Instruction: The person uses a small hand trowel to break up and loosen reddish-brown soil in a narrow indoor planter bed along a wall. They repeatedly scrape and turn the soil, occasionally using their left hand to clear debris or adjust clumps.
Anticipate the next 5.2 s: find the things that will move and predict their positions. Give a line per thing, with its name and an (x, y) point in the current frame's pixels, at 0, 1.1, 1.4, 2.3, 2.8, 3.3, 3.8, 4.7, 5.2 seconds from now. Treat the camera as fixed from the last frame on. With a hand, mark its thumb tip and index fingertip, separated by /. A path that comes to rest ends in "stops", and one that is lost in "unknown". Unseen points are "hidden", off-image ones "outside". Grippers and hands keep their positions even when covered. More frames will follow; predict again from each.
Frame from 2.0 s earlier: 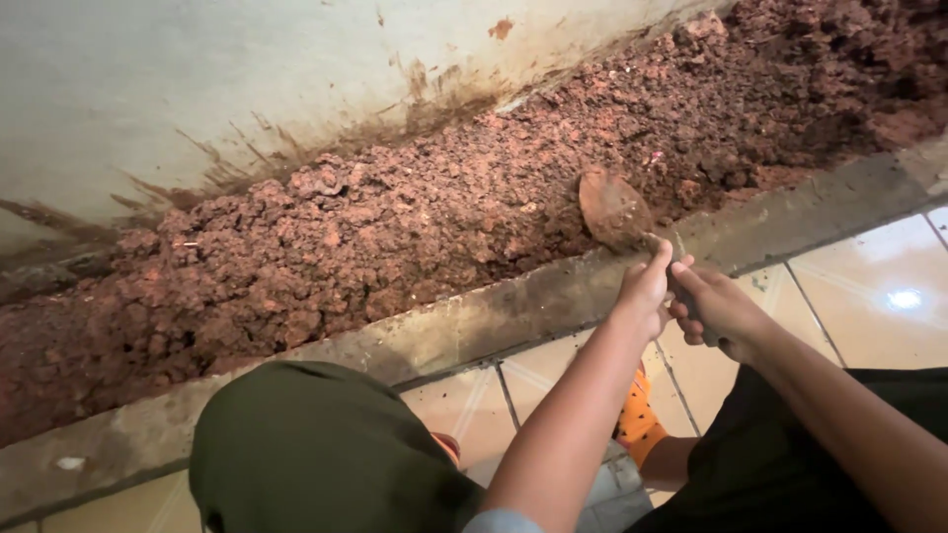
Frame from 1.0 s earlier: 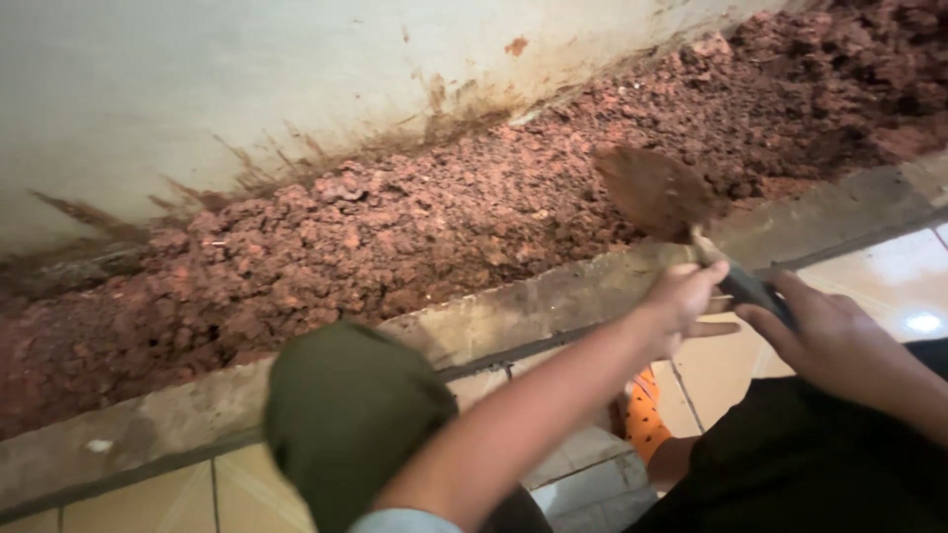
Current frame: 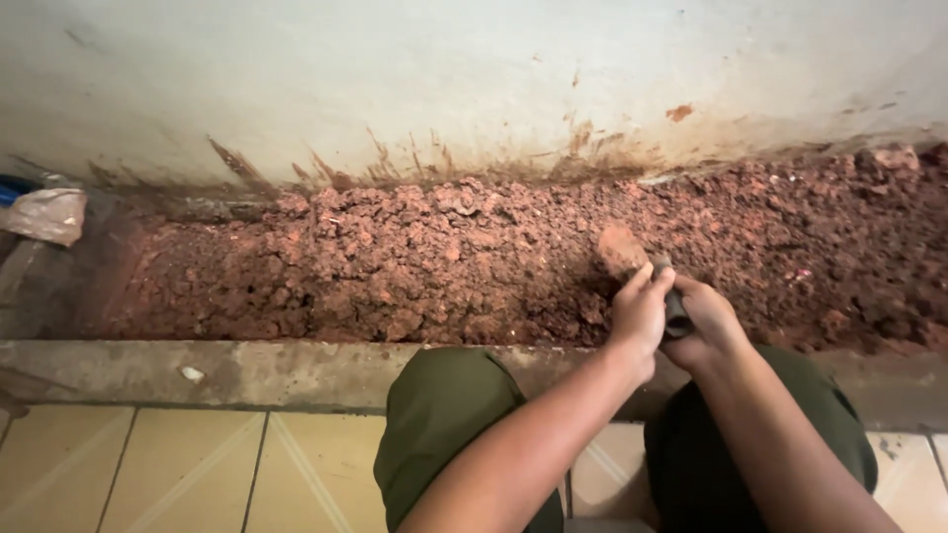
small hand trowel with dark handle: (640, 266) (617, 274) (617, 272) (705, 248) (780, 253) (672, 241) (491, 260) (348, 295) (397, 267)
left hand: (669, 267)/(649, 263) (624, 270)/(640, 284) (640, 266)/(644, 277) (709, 267)/(698, 284) (786, 291)/(771, 300) (687, 277)/(679, 282) (501, 324)/(514, 318) (392, 317)/(400, 344) (472, 315)/(464, 314)
right hand: (658, 262)/(654, 280) (619, 278)/(627, 285) (624, 277)/(628, 283) (686, 262)/(678, 268) (749, 273)/(741, 280) (683, 269)/(671, 263) (539, 325)/(529, 309) (447, 326)/(444, 311) (497, 299)/(488, 284)

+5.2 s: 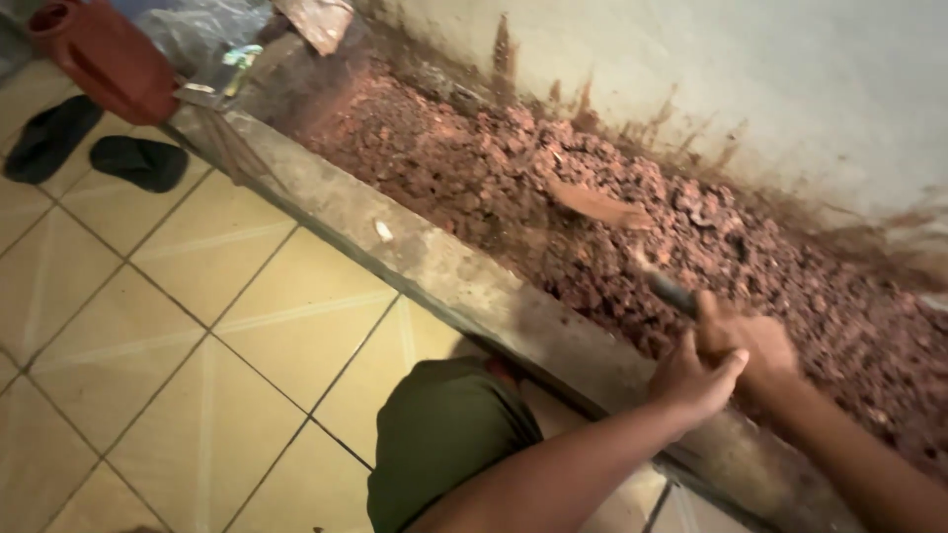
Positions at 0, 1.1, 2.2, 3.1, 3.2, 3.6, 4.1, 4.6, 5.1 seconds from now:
small hand trowel with dark handle: (637, 244) (627, 263) (693, 246) (717, 248) (719, 259) (702, 272) (679, 266) stops
left hand: (744, 352)/(697, 335) (754, 370)/(678, 325) (734, 326)/(692, 332) (772, 331)/(718, 334) (769, 333)/(714, 330) (721, 311)/(704, 331) (703, 289)/(703, 323) (695, 285)/(694, 322) (711, 287)/(708, 324)
right hand: (711, 332)/(707, 310) (728, 356)/(713, 318) (672, 317)/(694, 288) (704, 309)/(721, 298) (705, 315)/(722, 307) (703, 309)/(717, 301) (691, 309)/(702, 303) (678, 316)/(687, 310) (687, 316)/(693, 312)

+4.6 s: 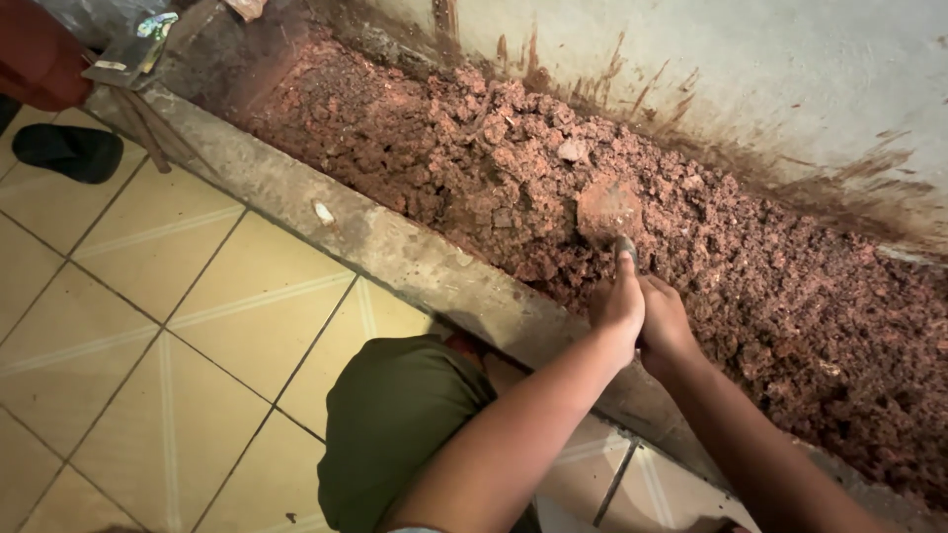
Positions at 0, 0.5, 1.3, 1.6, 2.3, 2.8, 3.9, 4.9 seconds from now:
small hand trowel with dark handle: (618, 234) (621, 234) (516, 187) (635, 220) (533, 206) (673, 231) (620, 218) (733, 236)
left hand: (636, 254)/(641, 291) (652, 255)/(655, 291) (525, 217)/(547, 240) (654, 239)/(648, 267) (574, 261)/(582, 280) (658, 287)/(651, 293) (556, 199)/(547, 188) (591, 203)/(571, 196)
right hand: (630, 283)/(642, 276) (639, 283)/(648, 278) (563, 235)/(569, 231) (623, 267)/(625, 263) (540, 240)/(534, 237) (651, 286)/(662, 279) (617, 294)/(640, 272) (712, 295)/(743, 273)

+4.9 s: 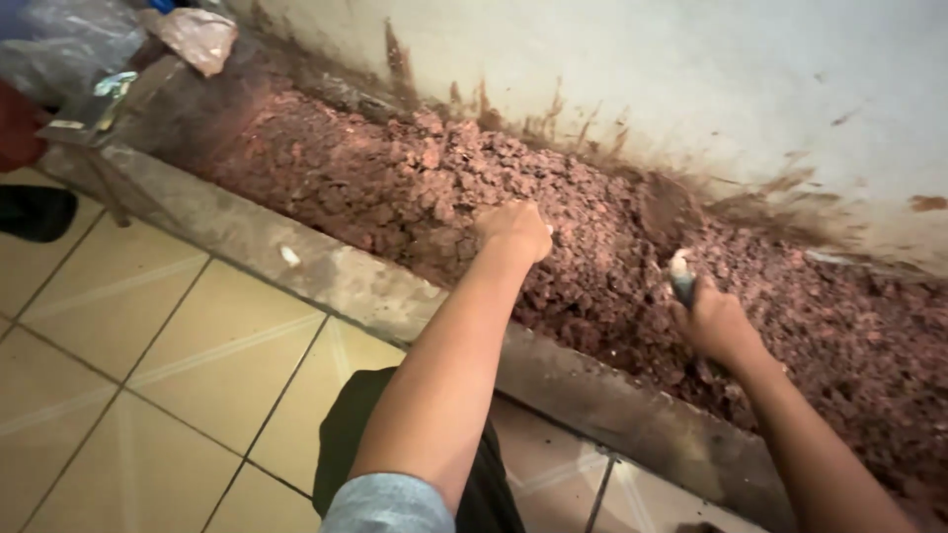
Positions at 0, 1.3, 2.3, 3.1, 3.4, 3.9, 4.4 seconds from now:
small hand trowel with dark handle: (678, 252) (674, 243) (717, 230) (711, 288) (719, 247) (664, 308) (745, 261)
right hand: (666, 307)/(692, 285) (665, 320)/(685, 305) (729, 317)/(743, 300) (697, 344)/(716, 333) (702, 346)/(725, 311) (670, 360)/(677, 344) (746, 342)/(755, 317)

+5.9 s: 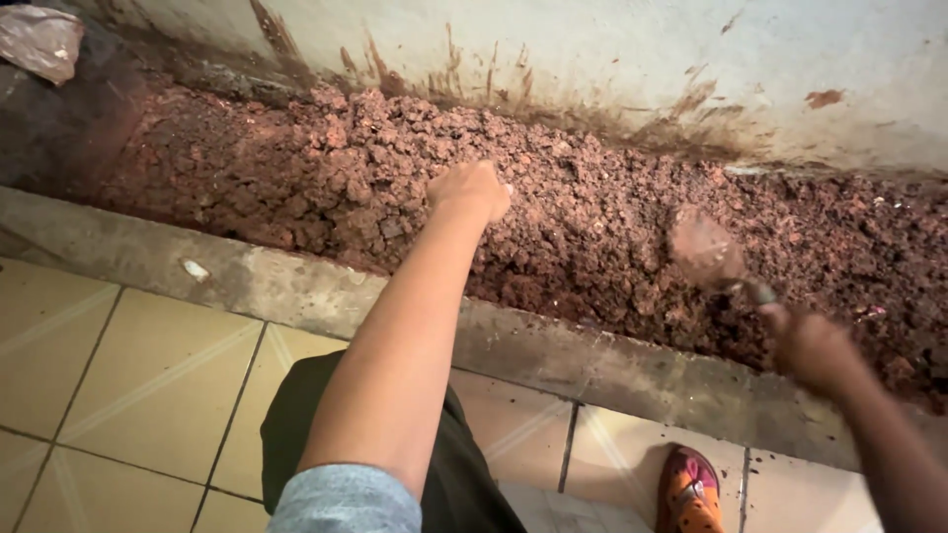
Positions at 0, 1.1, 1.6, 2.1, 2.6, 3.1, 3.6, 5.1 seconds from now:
small hand trowel with dark handle: (736, 277) (545, 233) (627, 168) (661, 248) (586, 250) (630, 232) (593, 253) (663, 312)
left hand: (506, 193)/(488, 190) (471, 183)/(457, 173) (473, 179)/(450, 170) (487, 184)/(468, 162) (479, 186)/(461, 175) (482, 191)/(468, 183) (496, 197)/(483, 192) (507, 236)/(512, 220)
right hand: (769, 309)/(773, 331) (551, 269)/(572, 263) (655, 233)/(664, 238) (661, 305)/(672, 299) (589, 324)/(605, 292) (621, 287)/(646, 269) (617, 329)/(619, 287) (714, 364)/(720, 338)

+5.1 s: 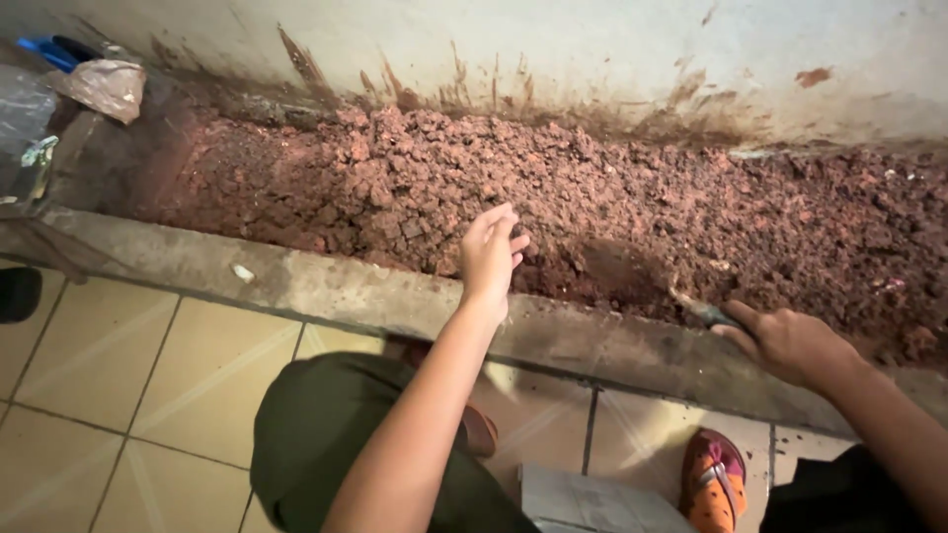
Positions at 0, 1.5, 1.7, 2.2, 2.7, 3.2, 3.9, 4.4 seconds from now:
small hand trowel with dark handle: (670, 289) (669, 218) (687, 228) (632, 256) (672, 180) (646, 254) (622, 258) (670, 164)
left hand: (511, 219)/(516, 206) (494, 207)/(505, 197) (505, 217)/(515, 208) (511, 209)/(518, 200) stops
right hand: (721, 335)/(727, 311) (722, 279)/(714, 261) (744, 306)/(744, 285) (664, 304)/(665, 283) (691, 265)/(703, 251) (660, 270)/(657, 288) (631, 308)/(644, 305) (686, 237)/(674, 245)

